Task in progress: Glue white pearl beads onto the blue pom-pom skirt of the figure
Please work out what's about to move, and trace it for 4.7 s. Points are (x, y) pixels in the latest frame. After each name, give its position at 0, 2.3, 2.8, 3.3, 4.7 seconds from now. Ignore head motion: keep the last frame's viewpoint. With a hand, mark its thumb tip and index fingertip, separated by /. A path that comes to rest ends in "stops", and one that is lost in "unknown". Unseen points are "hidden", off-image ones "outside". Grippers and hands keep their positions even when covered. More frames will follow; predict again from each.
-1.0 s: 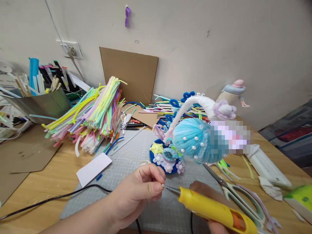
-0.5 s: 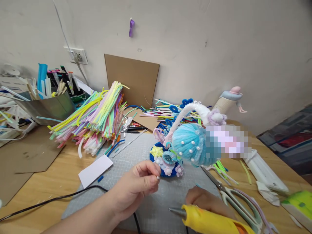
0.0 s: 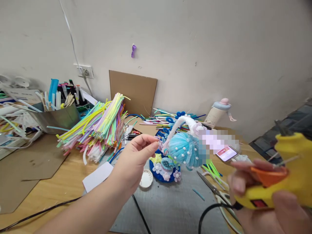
white pearl bead: (160, 143) (169, 150) (170, 150) hidden hidden
left hand: (163, 144)/(158, 145) (170, 148)/(167, 149) (172, 149)/(169, 151) (151, 155)/(149, 153) (150, 173)/(151, 175)

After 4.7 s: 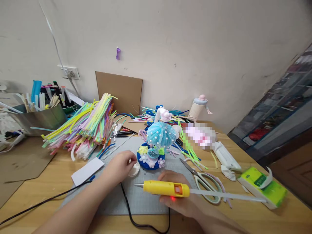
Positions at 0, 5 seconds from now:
yellow hot glue gun: (166, 189) (175, 179)
left hand: (136, 163)/(137, 164) (144, 162)/(143, 165)
right hand: (160, 201)/(161, 198) (160, 187)/(161, 185)

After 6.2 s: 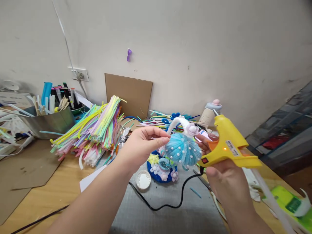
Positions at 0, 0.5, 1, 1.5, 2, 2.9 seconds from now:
yellow hot glue gun: (229, 144) (217, 143) (215, 145) stops
right hand: (205, 162)/(208, 135) (188, 165)/(199, 137) (185, 163)/(197, 138) (185, 164)/(197, 139) (185, 165)/(193, 141) (185, 166)/(194, 140)

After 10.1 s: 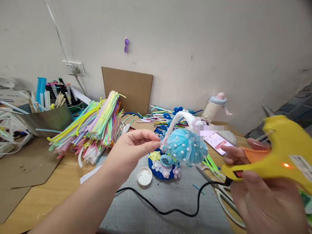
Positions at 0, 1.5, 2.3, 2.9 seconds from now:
yellow hot glue gun: (285, 155) (229, 144) stops
white pearl bead: (160, 142) (168, 140) stops
left hand: (162, 143)/(159, 142) (172, 141)/(169, 140) (171, 140)/(168, 139) (173, 142)/(170, 142)
right hand: (231, 164)/(232, 156) (190, 162)/(201, 138) (190, 161)/(198, 141) (192, 159)/(201, 141)

